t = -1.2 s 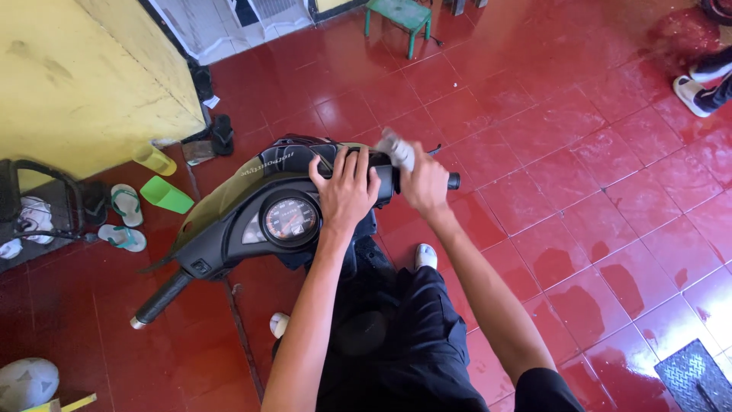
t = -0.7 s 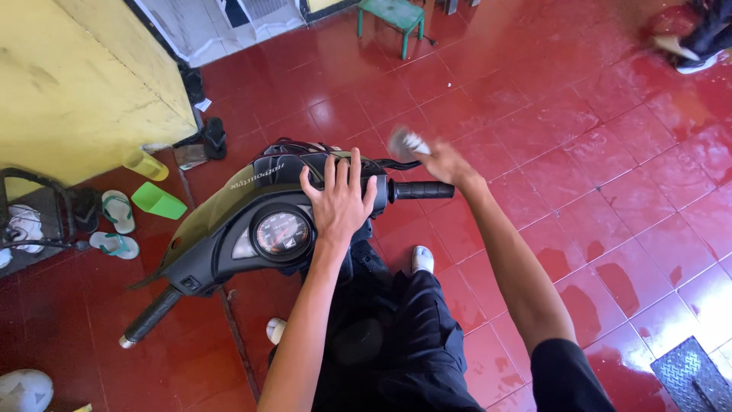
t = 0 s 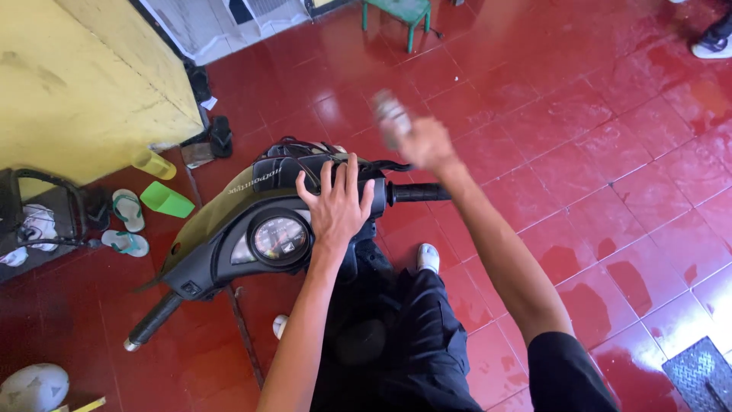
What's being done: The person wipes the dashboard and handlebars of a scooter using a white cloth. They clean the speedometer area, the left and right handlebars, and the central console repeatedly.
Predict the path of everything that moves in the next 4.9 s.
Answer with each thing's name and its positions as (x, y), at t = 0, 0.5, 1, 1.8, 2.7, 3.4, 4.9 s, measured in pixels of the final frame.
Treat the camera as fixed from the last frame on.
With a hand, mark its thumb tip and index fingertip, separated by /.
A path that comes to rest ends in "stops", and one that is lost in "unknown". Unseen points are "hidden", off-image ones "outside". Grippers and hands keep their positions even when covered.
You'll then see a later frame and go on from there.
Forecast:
white cloth: (392, 119) (357, 155) (379, 163) (383, 154) (394, 152) (379, 144) (358, 143)
left hand: (370, 178)/(354, 154) (369, 178)/(353, 155) (362, 179)/(349, 159) (367, 179)/(352, 156) (368, 183)/(359, 164) (340, 170)/(327, 157) (272, 200)/(255, 180)
right hand: (392, 124)/(407, 139) (361, 150)/(374, 169) (374, 172)/(373, 170) (383, 161)/(394, 167) (397, 157)/(405, 156) (380, 169)/(385, 159) (369, 151)/(369, 147)

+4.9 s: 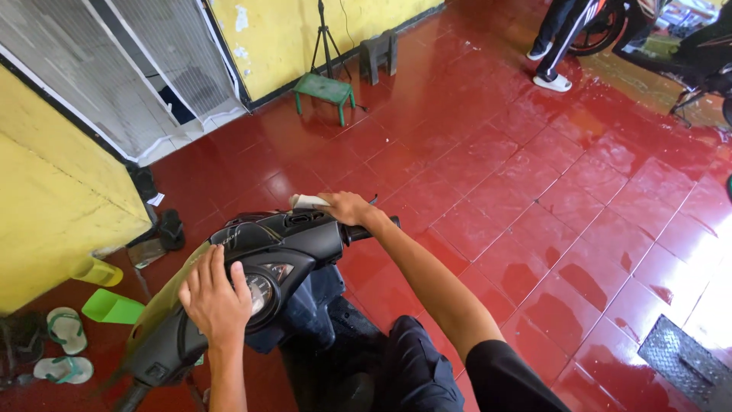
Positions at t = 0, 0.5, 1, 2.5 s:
white cloth: (309, 203) (323, 186) (366, 189) (289, 318)
right hand: (320, 208)/(319, 204) (334, 192)/(335, 185) (368, 215)/(367, 215) (308, 338)/(299, 313)

